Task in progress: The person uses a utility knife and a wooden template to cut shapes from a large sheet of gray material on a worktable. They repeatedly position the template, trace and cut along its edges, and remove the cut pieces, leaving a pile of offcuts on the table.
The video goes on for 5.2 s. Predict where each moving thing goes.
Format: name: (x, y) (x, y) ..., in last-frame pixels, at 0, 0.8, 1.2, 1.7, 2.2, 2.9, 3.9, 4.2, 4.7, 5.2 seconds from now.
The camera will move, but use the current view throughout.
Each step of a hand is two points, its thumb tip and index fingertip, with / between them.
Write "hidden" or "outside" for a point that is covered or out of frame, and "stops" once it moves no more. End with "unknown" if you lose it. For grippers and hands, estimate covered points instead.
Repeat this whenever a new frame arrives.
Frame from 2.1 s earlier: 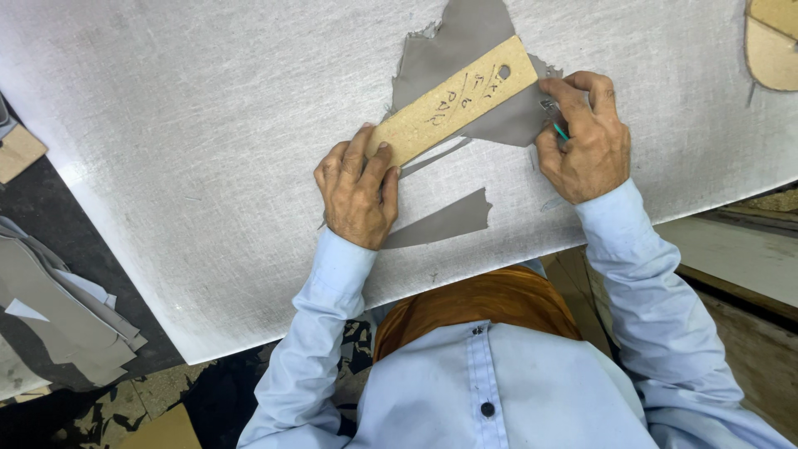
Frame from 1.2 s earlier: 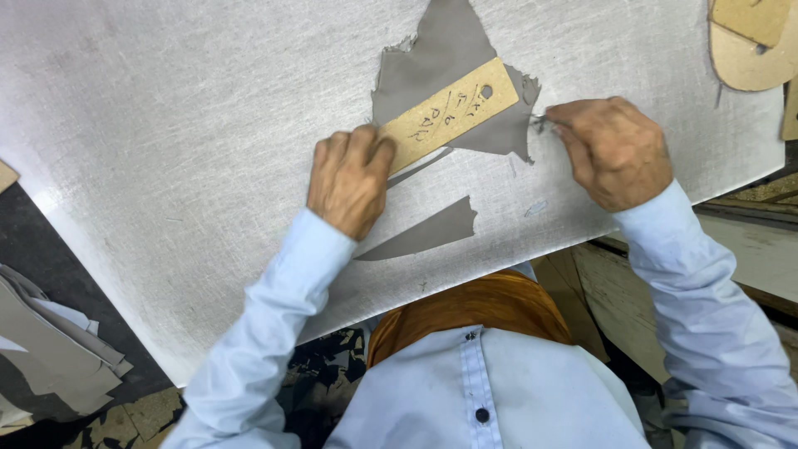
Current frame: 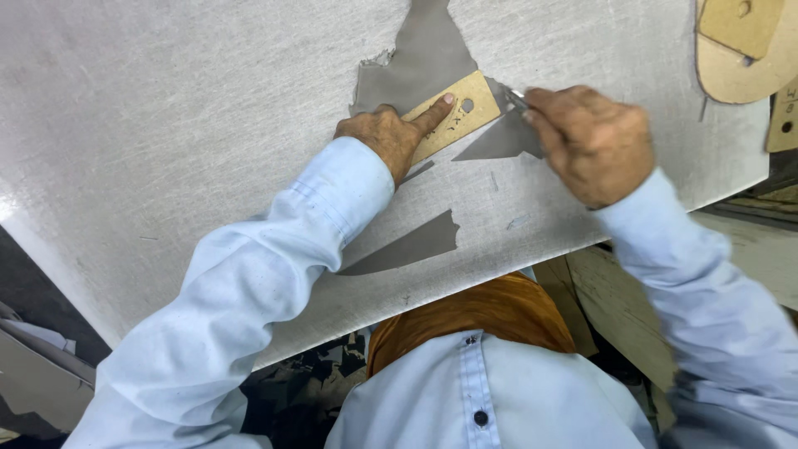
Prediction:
rectangular wooden template with handwriting: (433, 128) (412, 136) (291, 103) stops
teal utility knife: (520, 101) (561, 149) (447, 123) (663, 10) (393, 203) (416, 249) (492, 251) (455, 308) outside (412, 407)
large jagged gray sheet: (421, 62) (420, 71) (441, 61) stops
rectangular gray piece: hidden hidden hidden hidden hidden hidden (427, 126) (423, 255) (85, 422) (70, 418)
triangular gray offcut with ragged tail: (501, 140) (536, 166) stops
small pointed gray offcut: hidden (306, 246) (322, 231) stops
left hand: (387, 164)/(452, 103) (418, 171)/(427, 119) (496, 237)/(435, 173) (491, 231)/(425, 162) (400, 124)/(439, 90) (403, 141)/(442, 101) (383, 197)/(362, 210) (392, 361)/(369, 322) outside outside
right hand: (543, 104)/(544, 94) (538, 148)/(538, 141) (375, 167)/(355, 158) (561, 51)/(541, 47) (403, 219)/(401, 196) (431, 258)/(426, 238) (465, 255)/(465, 234) (422, 285)/(408, 270) outside (386, 415)/(373, 393)

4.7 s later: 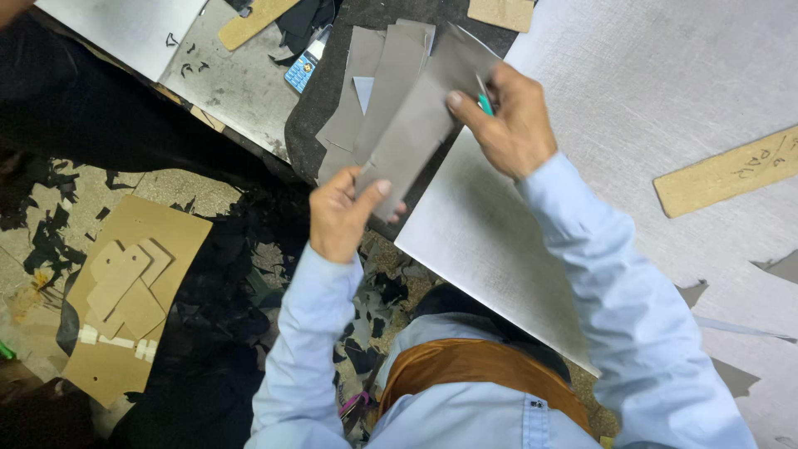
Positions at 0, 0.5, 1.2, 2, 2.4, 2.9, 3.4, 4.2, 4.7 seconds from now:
teal utility knife: (485, 102) (593, 394) outside outside (684, 425) hidden hidden outside outside
large jagged gray sheet: (783, 267) (783, 267) outside (671, 353) (628, 368) hidden hidden hidden hidden
rectangular gray piece: (421, 122) (438, 110) stops
long wedge-shaped gray offcut: (733, 378) (733, 378) (733, 378) (753, 445) outside outside outside hidden hidden
left hand: (385, 193)/(387, 181) (505, 258)/(508, 237) outside (693, 369)/(700, 368) (632, 424)/(652, 428) (579, 435)/(585, 416) outside/(611, 439) (680, 422)/(685, 404) outside
right hand: (462, 111)/(473, 94) (569, 372)/(568, 350) outside outside (679, 430)/(675, 417) (636, 433)/(636, 418) outside outside outside

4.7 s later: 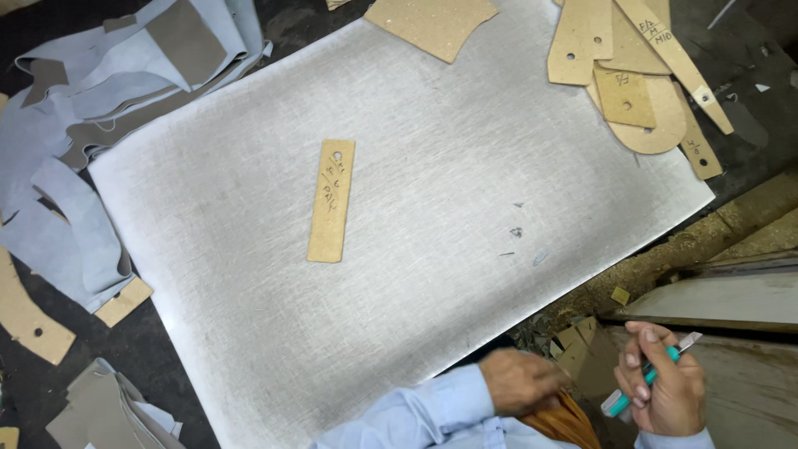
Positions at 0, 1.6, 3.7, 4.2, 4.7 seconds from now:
teal utility knife: (651, 374) outside hidden hidden hidden
bunch of long gray strips: hidden outside (741, 127) (742, 162) outside
left hand: (559, 407)/(571, 381) (408, 246)/(387, 233) (463, 206)/(458, 220) (484, 227)/(484, 218) (732, 65)/(740, 29)
right hand: (633, 337)/(616, 331) outside unknown

